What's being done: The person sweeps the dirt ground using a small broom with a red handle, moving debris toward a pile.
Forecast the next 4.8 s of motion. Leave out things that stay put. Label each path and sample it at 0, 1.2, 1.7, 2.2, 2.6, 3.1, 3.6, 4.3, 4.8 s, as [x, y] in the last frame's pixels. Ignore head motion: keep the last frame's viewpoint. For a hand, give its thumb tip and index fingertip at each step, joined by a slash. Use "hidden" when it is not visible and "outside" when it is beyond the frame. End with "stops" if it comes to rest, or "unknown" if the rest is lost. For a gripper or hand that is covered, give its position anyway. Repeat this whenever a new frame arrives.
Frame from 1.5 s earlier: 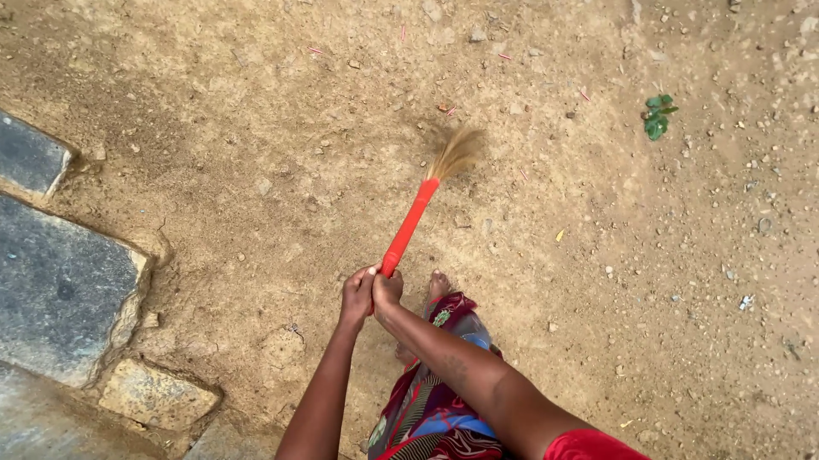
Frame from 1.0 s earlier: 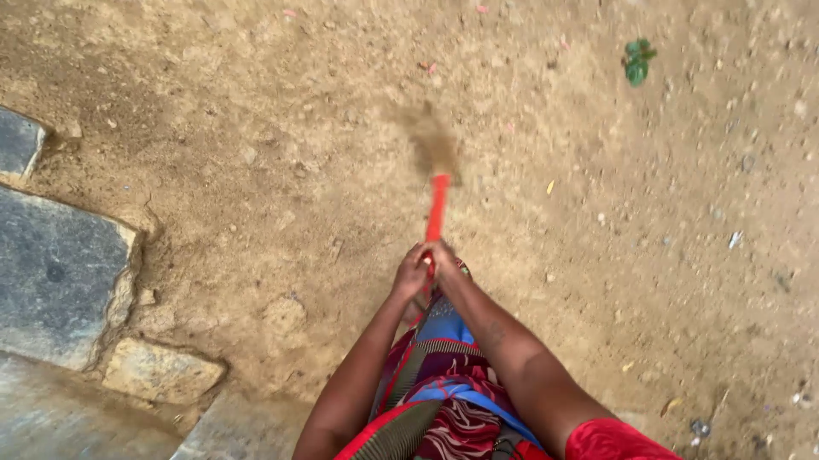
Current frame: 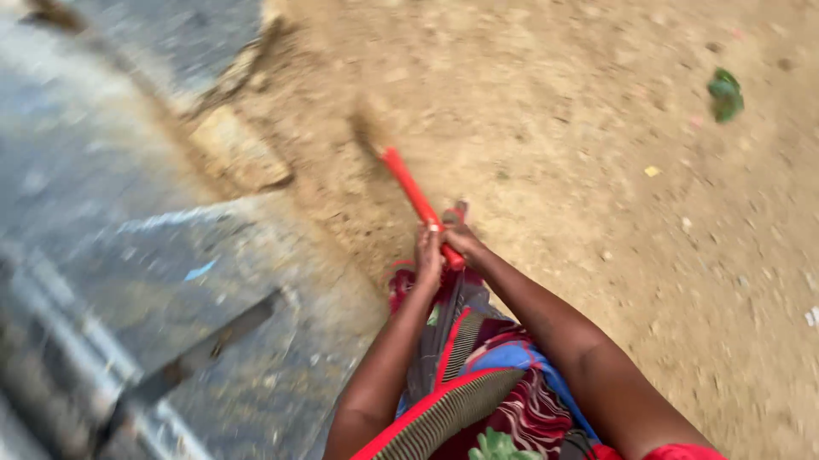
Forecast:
small straw broom with red handle: [402, 175] [421, 178] [479, 119] [427, 52] [569, 64] outside outside outside outside
left hand: [429, 225]/[430, 222] [453, 234]/[450, 220] [464, 207]/[468, 191] [464, 133]/[451, 114] [518, 101]/[521, 92] [474, 61]/[460, 44] outside outside outside
right hand: [435, 240]/[429, 236] [459, 216]/[452, 228] [465, 200]/[466, 197] [455, 129]/[451, 120] [518, 101]/[516, 102] [465, 52]/[462, 49] outside outside outside

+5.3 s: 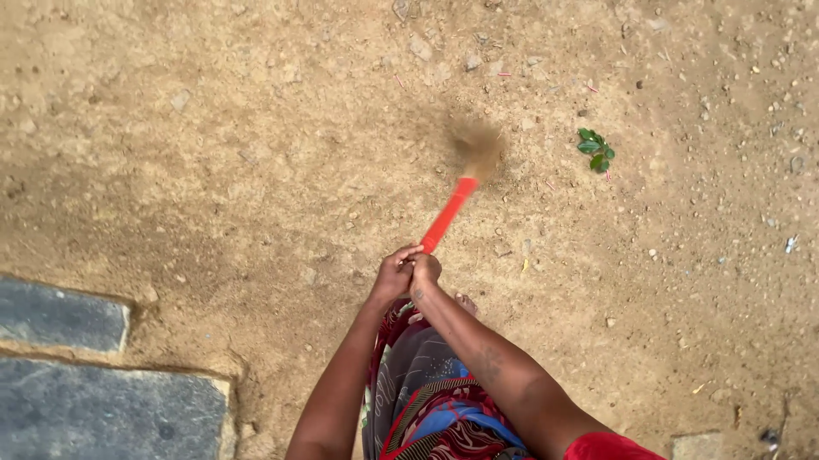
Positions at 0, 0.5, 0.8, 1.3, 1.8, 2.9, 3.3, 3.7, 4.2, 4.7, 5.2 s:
small straw broom with red handle: [458, 198] [377, 151] [488, 207] [437, 222] [559, 316] [597, 403] [638, 429] [601, 440] [544, 364] [541, 300] [572, 271]
left hand: [411, 265]/[419, 248] [390, 236]/[388, 213] [445, 257]/[458, 248] [443, 314]/[441, 290] [502, 358]/[518, 350] [573, 449]/[558, 428] [578, 438]/[567, 425] [565, 454]/[552, 452] [528, 429]/[515, 416] [524, 377]/[510, 354] [535, 305]/[530, 304]
right hand: [416, 254]/[408, 252] [389, 226]/[385, 226] [446, 252]/[443, 250] [433, 307]/[429, 292] [507, 353]/[505, 347] [570, 444]/[562, 438] [565, 443]/[570, 436] [552, 445]/[543, 438] [526, 425]/[520, 417] [509, 378]/[512, 367] [528, 302]/[522, 296]

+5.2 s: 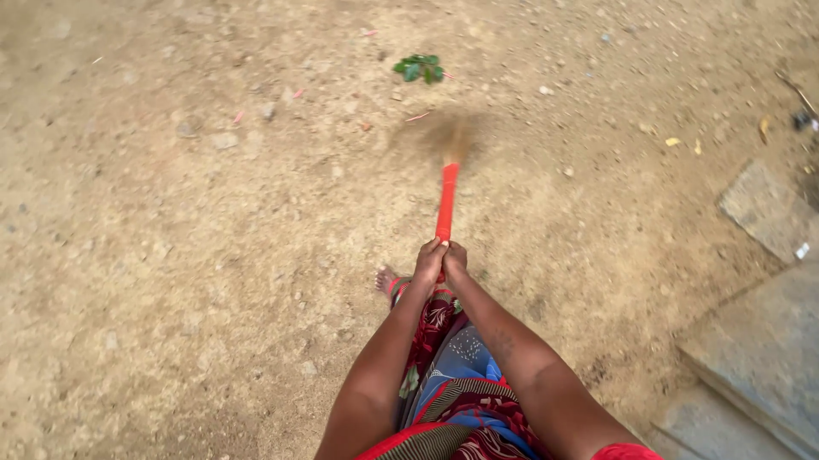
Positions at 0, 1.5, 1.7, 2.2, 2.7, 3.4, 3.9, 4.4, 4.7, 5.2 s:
small straw broom with red handle: [449, 189] [311, 158] [344, 135] [328, 139] [251, 131] [199, 117] [214, 64] [219, 80] [163, 46] [194, 57]
left hand: [446, 241]/[448, 242] [318, 192]/[336, 194] [327, 194]/[338, 191] [330, 178]/[338, 177] [298, 161]/[294, 162] [253, 165]/[258, 164] [234, 151]/[242, 147] [229, 132]/[241, 135] [177, 137]/[188, 132] [179, 119]/[197, 121]
right hand: [444, 242]/[436, 242] [332, 204]/[329, 208] [337, 196]/[332, 201] [332, 183]/[332, 189] [305, 167]/[301, 174] [254, 164]/[248, 167] [245, 155]/[243, 149] [237, 138]/[232, 141] [194, 133]/[190, 129] [191, 118]/[189, 123]

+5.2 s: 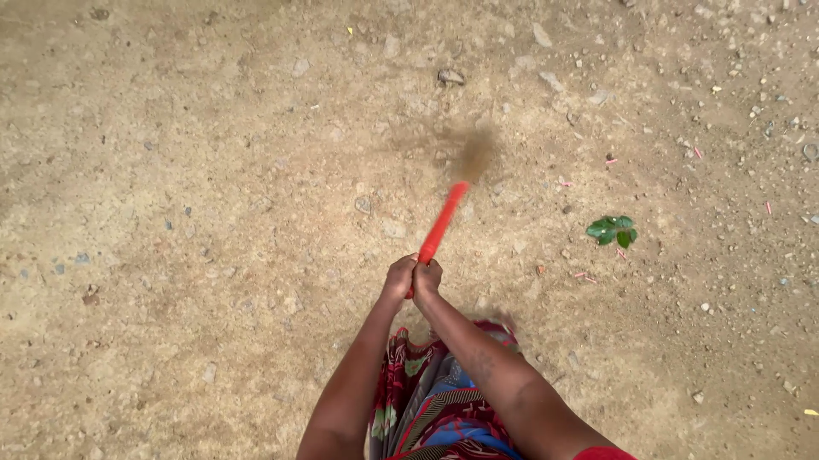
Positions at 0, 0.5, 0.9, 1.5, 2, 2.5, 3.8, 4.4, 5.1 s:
small straw broom with red handle: [449, 207] [314, 148] [395, 111] [370, 97] [351, 40] [414, 34] [499, 229] [575, 265] [578, 327]
sprig of green leaves: [612, 230] [612, 230] [612, 230] [612, 230] [612, 230] [612, 230] [612, 230] [612, 230] outside
left hand: [412, 260]/[421, 261] [345, 221]/[344, 213] [344, 161]/[354, 160] [320, 141]/[327, 139] [346, 97]/[345, 79] [394, 111]/[391, 91] [499, 310]/[490, 296] [581, 343]/[568, 328] [615, 408]/[597, 380]
right hand: [419, 259]/[414, 261] [350, 216]/[344, 213] [352, 165]/[348, 166] [325, 159]/[320, 159] [347, 104]/[344, 107] [394, 110]/[398, 111] [494, 300]/[493, 297] [572, 332]/[570, 330] [584, 384]/[580, 381]

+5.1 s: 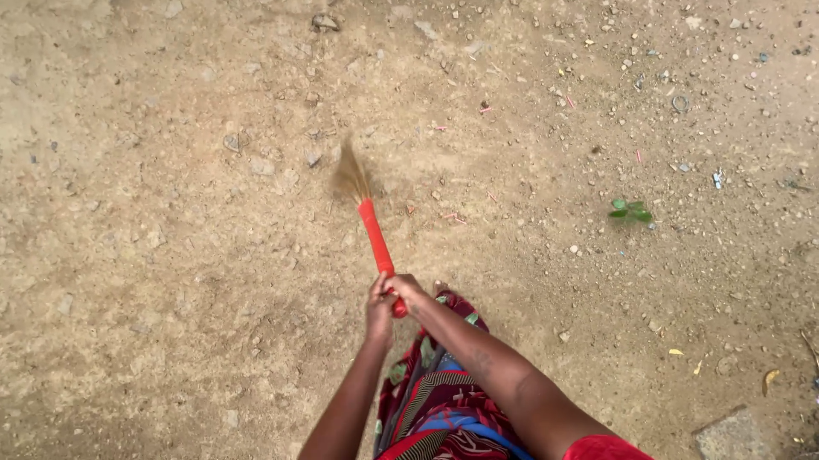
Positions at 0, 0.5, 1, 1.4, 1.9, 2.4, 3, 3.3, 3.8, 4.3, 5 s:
small straw broom with red handle: [371, 225] [439, 268] [422, 287] [450, 298] [478, 300] [521, 271] [544, 310] [617, 329] [575, 396] [594, 423] outside
sprig of green leaves: [630, 212] [642, 257] [642, 257] [685, 315] [765, 307] [712, 261] stops
left hand: [394, 297]/[384, 274] [386, 349]/[389, 331] [395, 356]/[394, 338] [452, 366]/[447, 354] [467, 388]/[463, 378] [501, 323]/[490, 311] [561, 376]/[551, 358] [566, 390]/[557, 374] [577, 458]/[575, 440] outside outside
right hand: [382, 283]/[379, 281] [388, 332]/[396, 328] [390, 341]/[391, 342] [445, 355]/[445, 355] [468, 378]/[468, 371] [494, 306]/[494, 307] [536, 357]/[533, 355] [565, 373]/[563, 377] [564, 440]/[562, 434] outside outside

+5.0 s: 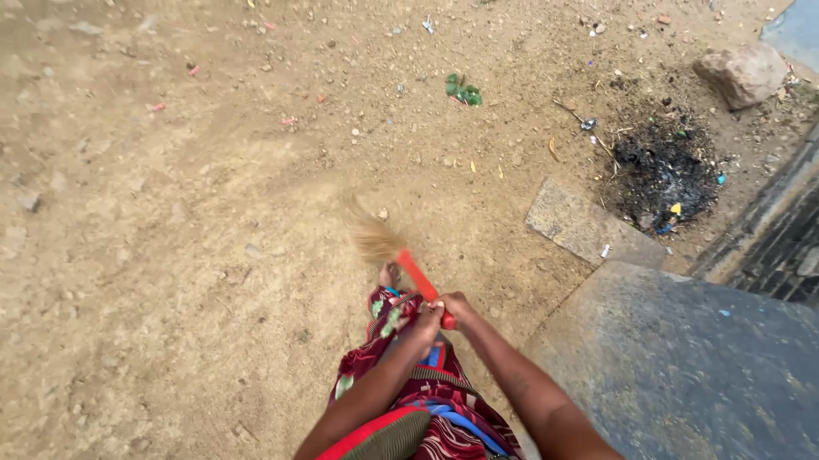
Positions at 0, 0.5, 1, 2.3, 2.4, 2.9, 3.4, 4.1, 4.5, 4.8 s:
small straw broom with red handle: [411, 267] [353, 226] [391, 174] [417, 152] [404, 141] [375, 155] [276, 144] [254, 120] [321, 108] [282, 120]
left hand: [440, 301]/[443, 306] [380, 276]/[376, 271] [382, 240]/[370, 239] [400, 202]/[403, 205] [387, 197]/[392, 198] [387, 195]/[390, 199] [314, 195]/[319, 198] [279, 167]/[280, 173] [285, 159]/[296, 166] [295, 160]/[293, 161]
right hand: [428, 303]/[424, 303] [375, 265]/[373, 269] [378, 234]/[381, 233] [401, 204]/[399, 204] [395, 201]/[393, 201] [382, 195]/[378, 200] [313, 199]/[310, 191] [280, 169]/[275, 167] [291, 161]/[286, 160] [294, 169]/[287, 170]

